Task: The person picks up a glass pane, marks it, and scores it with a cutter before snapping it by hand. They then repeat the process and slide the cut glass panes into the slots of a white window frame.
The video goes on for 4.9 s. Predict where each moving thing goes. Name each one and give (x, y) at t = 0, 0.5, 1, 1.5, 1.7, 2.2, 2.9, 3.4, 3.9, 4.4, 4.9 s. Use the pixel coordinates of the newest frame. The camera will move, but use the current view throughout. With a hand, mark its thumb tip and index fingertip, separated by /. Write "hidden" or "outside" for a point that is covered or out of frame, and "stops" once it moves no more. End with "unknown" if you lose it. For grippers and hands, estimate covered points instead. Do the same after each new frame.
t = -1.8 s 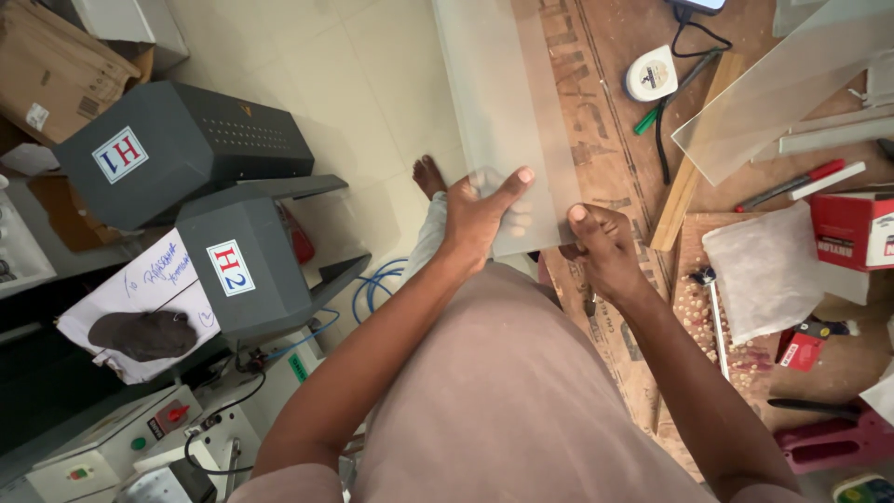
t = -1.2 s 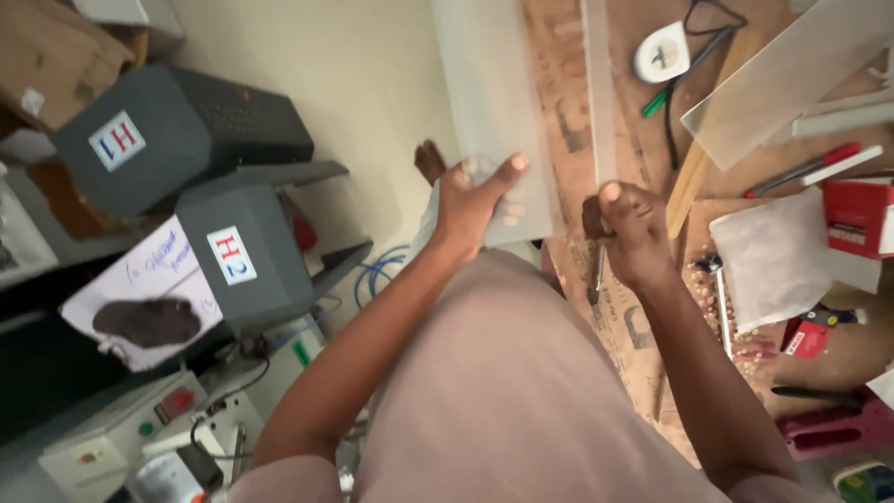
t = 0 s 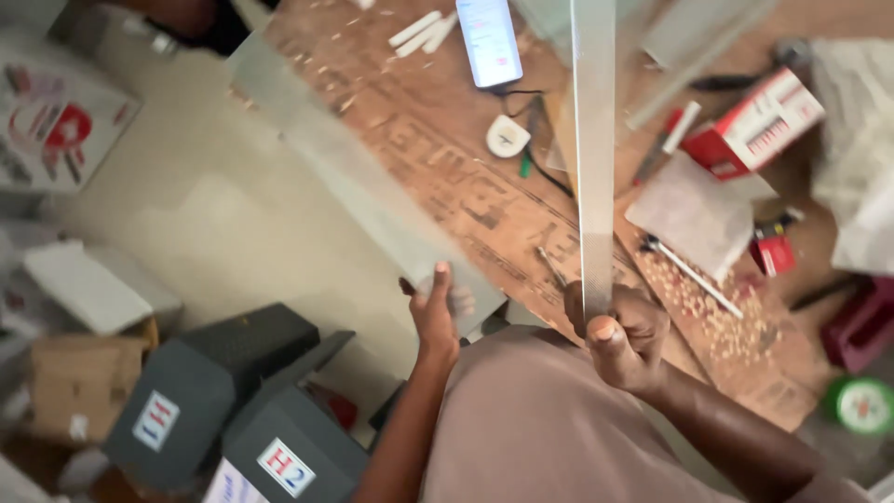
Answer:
narrow frosted glass strip: (595, 147) (889, 214) (865, 84) (771, 42) (734, 44) (722, 38) (691, 71) (691, 71) hidden hidden hidden
long frosted glass pane: (366, 196) (372, 189) (370, 192) (367, 190) (362, 184) (372, 191) (365, 184) (342, 162) (333, 147) (338, 127) (242, 31)
long frosted glass pane: (362, 200) (367, 193) (365, 196) (362, 194) (357, 188) (368, 196) (362, 190) (340, 168) (331, 152) (334, 132) (237, 35)
left hand: (442, 267)/(452, 271) (439, 269)/(448, 275) (437, 273)/(446, 279) (440, 273)/(450, 276) (440, 270)/(449, 274) (451, 268)/(446, 271) (417, 250)/(422, 250) (340, 205)/(366, 216) (334, 190)/(370, 192) (291, 130)/(320, 143) (204, 16)/(234, 26)
right hand: (607, 330)/(609, 340) (797, 303)/(743, 308) (827, 131)/(776, 171) (752, 66)/(722, 113) (716, 67)/(693, 107) (646, 104)/(644, 118) (486, 171)/(492, 153) (360, 239)/(356, 172) (372, 216)/(364, 166) (382, 187)/(378, 170) (267, 121)/(278, 114)

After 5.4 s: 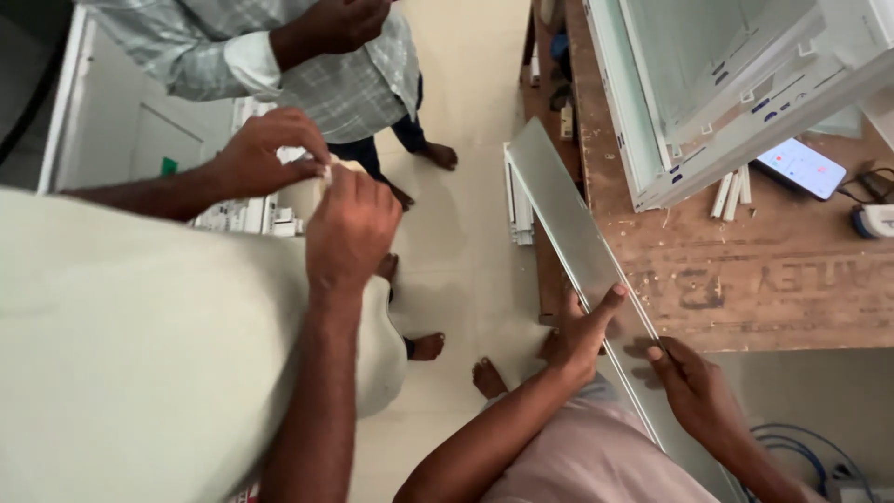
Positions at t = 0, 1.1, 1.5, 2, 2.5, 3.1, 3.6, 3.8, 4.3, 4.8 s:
long frosted glass pane: (608, 293) (555, 172) (547, 135) (552, 91) outside outside outside outside outside outside
long frosted glass pane: (602, 298) (549, 181) (541, 144) (532, 99) (514, 42) outside outside outside outside outside
left hand: (624, 288)/(606, 279) (557, 154)/(553, 160) (538, 115)/(542, 118) (530, 80)/(547, 82) outside/(525, 10) outside outside outside outside outside
right hand: (652, 351)/(644, 344) (582, 210)/(591, 202) (559, 163)/(566, 160) (566, 138)/(578, 135) (595, 34)/(611, 24) outside outside outside outside outside

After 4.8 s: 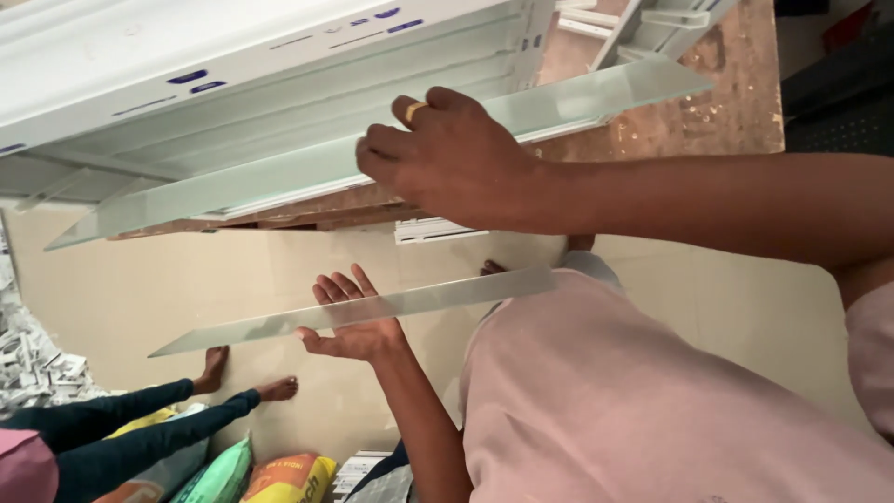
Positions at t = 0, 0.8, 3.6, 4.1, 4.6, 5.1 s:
long frosted glass pane: (391, 156) (386, 157) (389, 133) stops
long frosted glass pane: (363, 310) (375, 309) (326, 117) (384, 99) (388, 115) (381, 104)
left hand: (299, 333)/(318, 289) (312, 327)/(328, 284) (241, 171)/(196, 154) (196, 170)/(176, 151) (200, 178)/(179, 154) (209, 164)/(188, 144)
right hand: (407, 176)/(388, 154) (417, 155)/(393, 140) unknown

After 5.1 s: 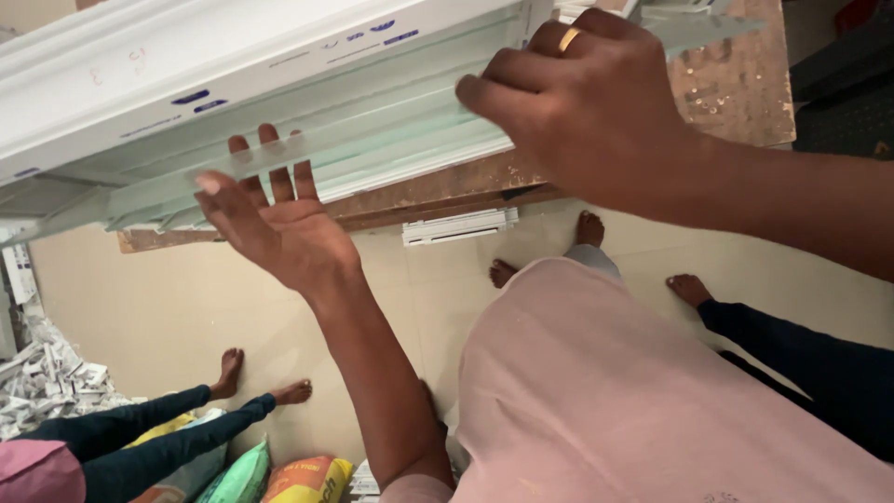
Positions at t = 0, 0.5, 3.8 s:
long frosted glass pane: (377, 123) (368, 113) (398, 127)
left hand: (210, 193)/(191, 169) (230, 169)/(207, 166) (247, 239)/(188, 266)
right hand: (509, 98)/(481, 88) (495, 90)/(479, 83) outside

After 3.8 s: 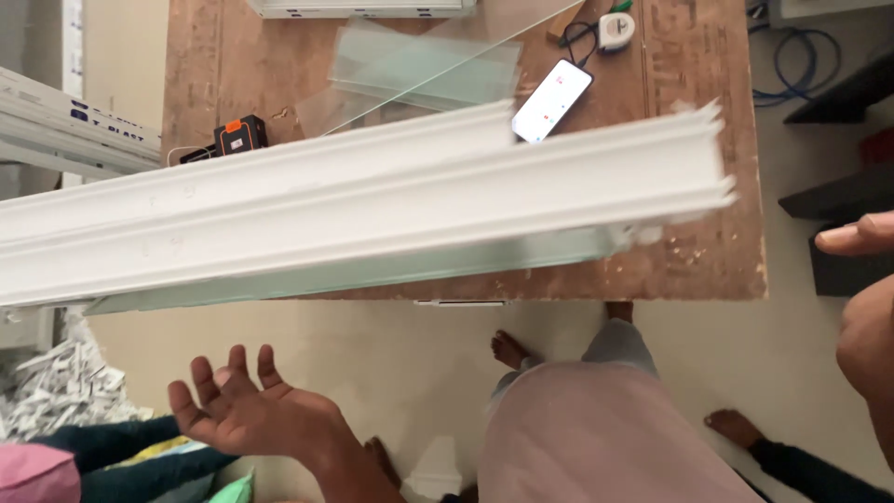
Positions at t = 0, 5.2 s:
long frosted glass pane: (377, 272) (380, 193)
left hand: (228, 370)/(177, 388) (195, 310)/(191, 257)

